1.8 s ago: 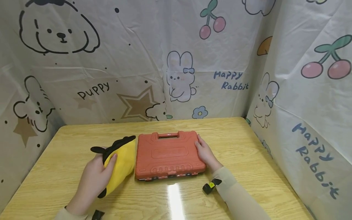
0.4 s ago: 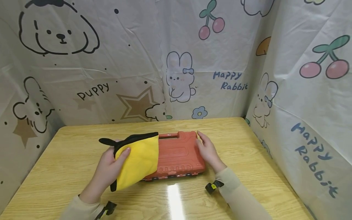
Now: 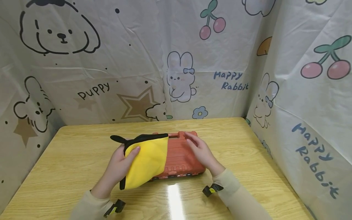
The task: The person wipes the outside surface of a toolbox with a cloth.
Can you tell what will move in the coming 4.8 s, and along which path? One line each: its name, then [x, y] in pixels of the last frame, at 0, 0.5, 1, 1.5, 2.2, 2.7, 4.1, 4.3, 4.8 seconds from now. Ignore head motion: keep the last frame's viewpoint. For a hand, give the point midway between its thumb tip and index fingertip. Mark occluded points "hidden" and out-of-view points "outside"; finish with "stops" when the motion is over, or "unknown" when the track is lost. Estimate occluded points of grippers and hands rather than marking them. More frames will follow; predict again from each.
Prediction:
yellow cloth with black trim: [145, 159] [159, 163] [162, 163] [164, 164] [165, 165] [178, 157] [232, 149] stops
left hand: [138, 145] [151, 143] [153, 145] [154, 146] [152, 146] [145, 139] [169, 131] [169, 134] [168, 137]
right hand: [181, 135] [170, 142] [169, 144] [168, 146] [168, 148] [184, 141] [239, 140] [238, 142] [237, 143]

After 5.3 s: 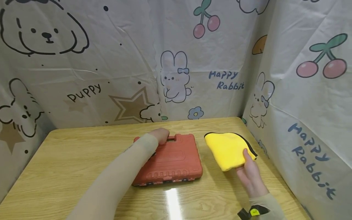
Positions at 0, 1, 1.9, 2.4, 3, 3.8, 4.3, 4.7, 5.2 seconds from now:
red and black plastic toolbox: [168, 159] [166, 156] [167, 137] [167, 139] [169, 143] [169, 159] [170, 162] stops
yellow cloth with black trim: [229, 150] [230, 150] [230, 150] [230, 151] [230, 150] [228, 141] [223, 139] stops
left hand: [163, 139] [163, 132] [164, 121] [165, 126] [165, 140] [168, 175] [171, 180] [172, 183] [172, 183]
right hand: [235, 144] [236, 145] [237, 145] [236, 145] [236, 145] [235, 135] [229, 133] stops

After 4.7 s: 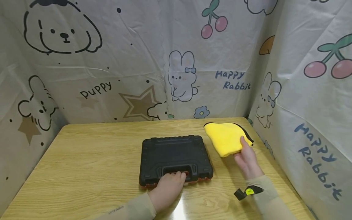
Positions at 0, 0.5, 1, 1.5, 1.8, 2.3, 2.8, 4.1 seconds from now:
yellow cloth with black trim: [227, 138] [226, 139] [226, 139] [226, 139] [224, 138] [221, 137] [210, 131] [158, 130]
left hand: [177, 179] [177, 179] [179, 180] [157, 143] [140, 141] [139, 144] [139, 146] [140, 147]
right hand: [233, 133] [233, 133] [232, 134] [232, 133] [231, 133] [227, 132] [216, 124] [160, 128]

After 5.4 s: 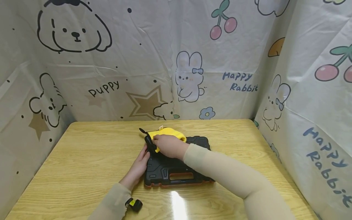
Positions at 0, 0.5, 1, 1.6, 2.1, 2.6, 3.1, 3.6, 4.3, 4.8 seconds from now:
yellow cloth with black trim: [164, 138] [164, 144] [165, 153] [167, 165] [167, 170] [167, 165] [168, 153] [170, 142] [171, 137] [174, 137]
right hand: [153, 143] [153, 153] [154, 165] [157, 178] [159, 184] [160, 177] [160, 166] [161, 153] [163, 146] [163, 141]

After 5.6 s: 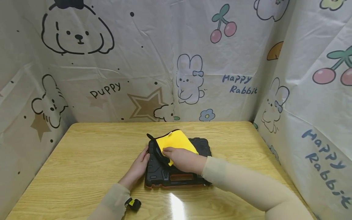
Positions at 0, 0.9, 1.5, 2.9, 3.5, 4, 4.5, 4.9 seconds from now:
yellow cloth with black trim: [175, 146] [176, 168] [179, 155] [186, 139] [187, 150] [189, 158] [190, 164] [190, 163]
right hand: [164, 155] [165, 179] [169, 166] [175, 144] [178, 159] [181, 170] [182, 174] [183, 173]

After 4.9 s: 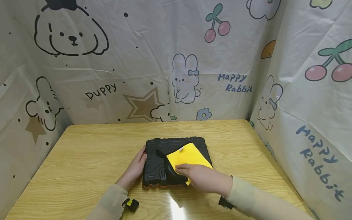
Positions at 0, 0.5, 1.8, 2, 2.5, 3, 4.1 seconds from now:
yellow cloth with black trim: [188, 162] [186, 153] [191, 137] [191, 137] [192, 139] [195, 150] [200, 170]
right hand: [181, 172] [179, 164] [182, 142] [182, 142] [183, 147] [187, 160] [194, 181]

